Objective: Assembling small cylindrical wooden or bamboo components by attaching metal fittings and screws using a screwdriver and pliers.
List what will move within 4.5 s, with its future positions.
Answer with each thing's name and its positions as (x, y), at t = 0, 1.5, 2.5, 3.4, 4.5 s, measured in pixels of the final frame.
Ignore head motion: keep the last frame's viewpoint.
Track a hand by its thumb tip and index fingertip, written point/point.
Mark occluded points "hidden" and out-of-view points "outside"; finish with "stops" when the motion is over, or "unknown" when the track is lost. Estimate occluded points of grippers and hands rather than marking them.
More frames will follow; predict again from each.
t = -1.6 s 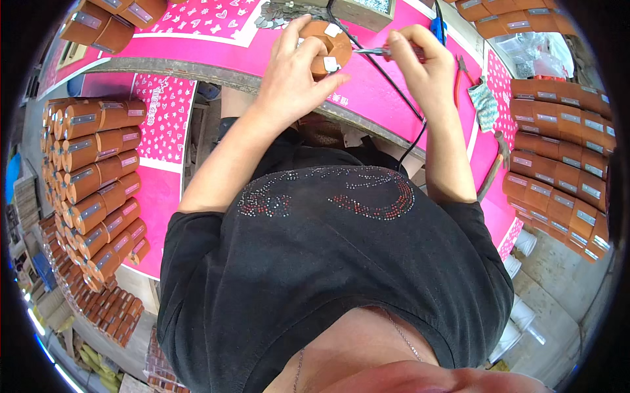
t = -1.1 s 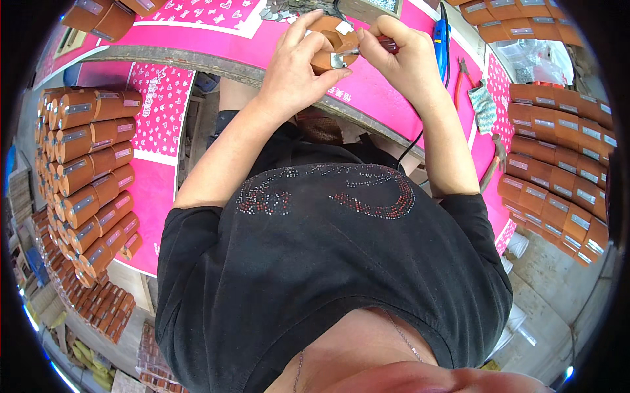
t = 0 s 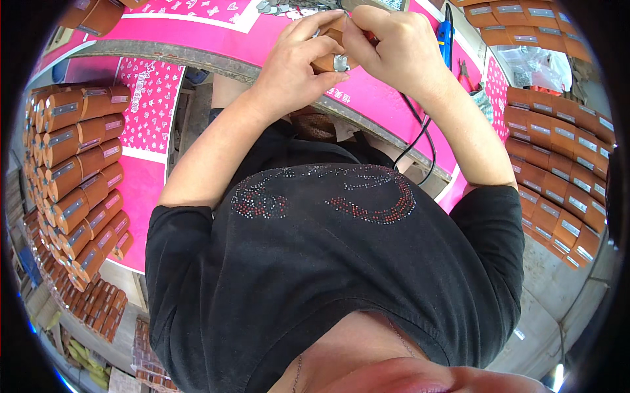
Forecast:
brown wooden cylinder with metal brackets: (331, 49) (336, 43) (105, 251) (108, 254) (79, 264)
red-handled screwdriver: (368, 37) (427, 31) (359, 20) (295, 27) (274, 29)
left hand: (341, 72)/(340, 51) (332, 65)/(336, 44) (113, 248)/(102, 252) (111, 248)/(108, 257) (74, 264)/(72, 272)
right hand: (346, 28)/(356, 31) (423, 9)/(421, 21) outside/(360, 8) (275, 4)/(283, 12) (255, 11)/(270, 15)

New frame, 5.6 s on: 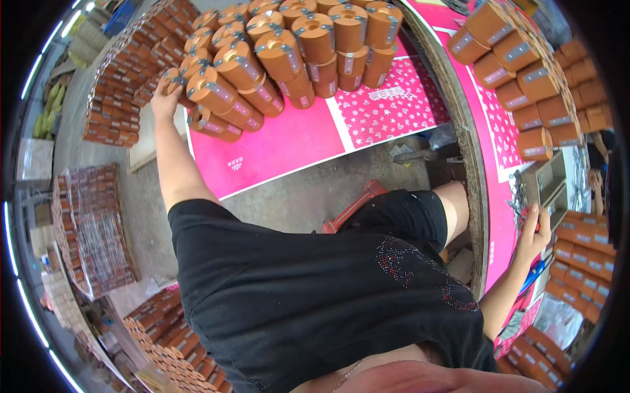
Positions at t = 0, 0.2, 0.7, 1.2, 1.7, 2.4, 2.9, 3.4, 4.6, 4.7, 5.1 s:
brown wooden cylinder with metal brackets: (534, 144) (534, 144) (534, 144) (534, 141) (546, 162) (514, 251) (515, 253) stops
red-handled screwdriver: (527, 216) (530, 218) (520, 241) (493, 255) (499, 258) (532, 276) (528, 271) (529, 272) (532, 262) stops
left hand: (180, 86)/(169, 82) (167, 85)/(154, 80) outside (529, 152)/(539, 135) (533, 171)/(548, 157) (503, 261)/(518, 250) (505, 261)/(516, 253) (505, 261)/(516, 253) (511, 269)/(532, 247) (511, 269)/(534, 245) (511, 269)/(538, 243)
right hand: (535, 206)/(530, 210) (538, 207)/(534, 210) (527, 235)/(524, 237) (502, 246)/(497, 248) (510, 253)/(504, 253) (537, 263)/(534, 266) (530, 257)/(529, 261) (528, 263)/(529, 261) (528, 252)/(531, 257) stops

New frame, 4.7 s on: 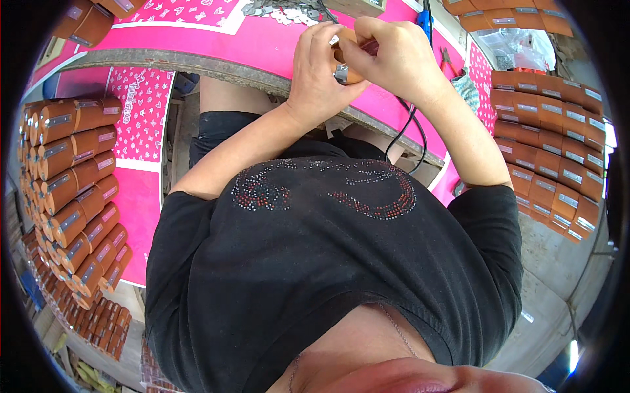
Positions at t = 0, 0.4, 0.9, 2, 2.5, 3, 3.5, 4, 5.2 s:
red-handled screwdriver: (367, 46) (366, 47) (370, 44) (389, 54) (391, 47) (386, 49) (381, 54) (373, 44) (381, 44)
left hand: (363, 75)/(343, 26) (363, 75)/(349, 18) (360, 81)/(344, 22) (354, 80)/(343, 51) (351, 79)/(346, 50) (352, 79)/(348, 49) (359, 82)/(355, 52) (361, 74)/(347, 32) (361, 76)/(350, 49)
right hand: (344, 43)/(361, 43) (347, 43)/(352, 41) (351, 38)/(360, 38) (369, 44)/(383, 50) (370, 46)/(380, 42) (368, 47)/(378, 44) (360, 53)/(371, 41) (354, 33)/(369, 35) (363, 36)/(373, 38)

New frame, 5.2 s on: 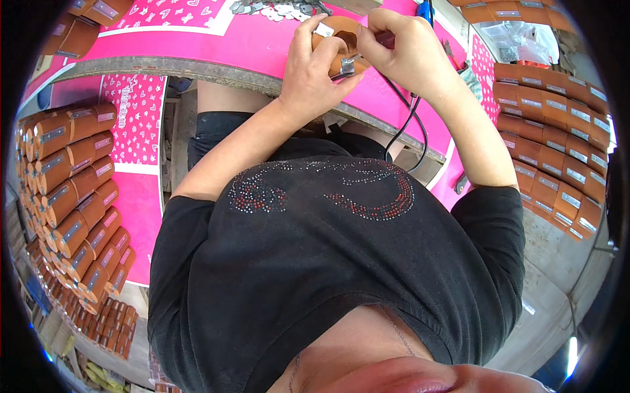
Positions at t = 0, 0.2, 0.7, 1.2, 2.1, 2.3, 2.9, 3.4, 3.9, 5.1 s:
brown wooden cylinder with metal brackets: (340, 47) (339, 48) (342, 47) (337, 40) (324, 37) (324, 38) (322, 39) (327, 41) (330, 31) (103, 302)
red-handled screwdriver: (379, 41) (375, 39) (377, 39) (373, 44) (377, 43) (374, 36) (363, 38) (361, 29) (397, 17) (245, 67)
left hand: (358, 74)/(345, 47) (355, 72)/(344, 48) (350, 75)/(344, 46) (351, 74)/(355, 43) (342, 68)/(329, 44) (340, 67)/(329, 44) (340, 67)/(330, 31) (337, 69)/(345, 19) (336, 66)/(339, 31) (103, 295)/(102, 309)
right hand: (359, 34)/(370, 35) (355, 36)/(366, 34) (357, 35)/(364, 33) (356, 42)/(366, 35) (353, 41)/(368, 39) (347, 42)/(361, 32) (337, 15)/(361, 30) (334, 15)/(362, 25) outside/(406, 0) (223, 30)/(240, 41)

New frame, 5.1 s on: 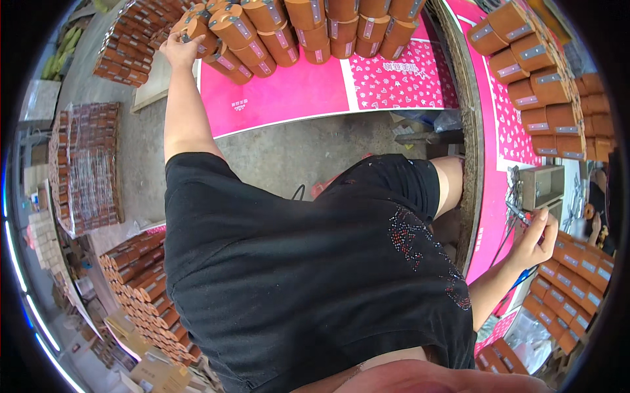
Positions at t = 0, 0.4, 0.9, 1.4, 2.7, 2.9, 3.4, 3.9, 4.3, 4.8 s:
brown wooden cylinder with metal brackets: (196, 35) (204, 36) (203, 38) (235, 24) (235, 24) (235, 24) (235, 24) (235, 24) (235, 24) hidden
brown wooden cylinder with metal brackets: (512, 21) (512, 21) (512, 21) (512, 21) (512, 21) (512, 21) (512, 21) (512, 21) (512, 21) (496, 12)
red-handled screwdriver: (527, 218) (526, 230) (521, 231) (520, 231) (470, 292) (468, 296) (473, 287) (476, 242) (480, 247) (478, 235)
left hand: (203, 37)/(182, 34) (211, 37)/(191, 33) (211, 39)/(190, 35) (214, 16)/(186, 8) (481, 278)/(471, 271) (485, 288)/(475, 283) (472, 278)/(468, 276) (464, 237)/(464, 226) (540, 94)/(540, 79) (505, 21)/(505, 2)
right hand: (545, 211)/(536, 214) (541, 219)/(533, 220) (538, 219)/(531, 221) (533, 222)/(525, 221) (467, 292)/(469, 286) (460, 296)/(462, 291) (486, 291)/(478, 283) (487, 234)/(482, 238) (493, 240)/(483, 243) (489, 231)/(479, 235)

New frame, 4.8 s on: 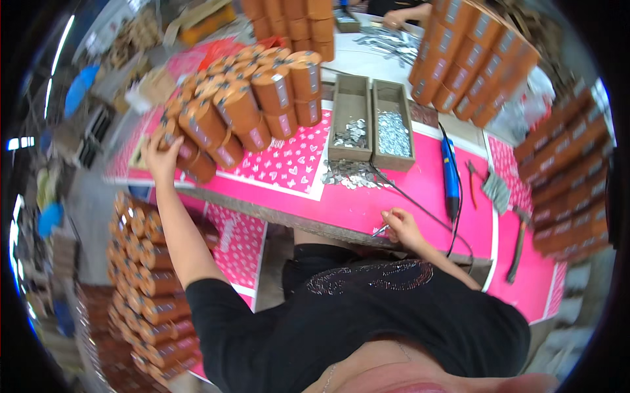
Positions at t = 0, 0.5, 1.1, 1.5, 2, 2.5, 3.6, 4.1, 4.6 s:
brown wooden cylinder with metal brackets: (174, 142) (252, 170) (391, 203) (390, 205) (392, 203) (392, 202) (390, 200) stops
red-handled screwdriver: (386, 227) (387, 226) (434, 208) (429, 202) (424, 202) (429, 210) (418, 202) (407, 204) hidden
left hand: (181, 138)/(163, 131) (267, 184)/(247, 172) (399, 224)/(389, 199) (398, 225)/(396, 206) (400, 222)/(398, 212) (396, 224)/(397, 214) (392, 219)/(390, 207) (391, 223)/(393, 209) (394, 218)/(394, 216)
right hand: (384, 212)/(387, 223) (386, 212)/(388, 221) (431, 188)/(432, 198) (418, 195)/(424, 198) (410, 193)/(417, 200) (416, 201)/(424, 200) (406, 195)/(412, 194) (396, 206)/(405, 204) (392, 196)/(401, 193)

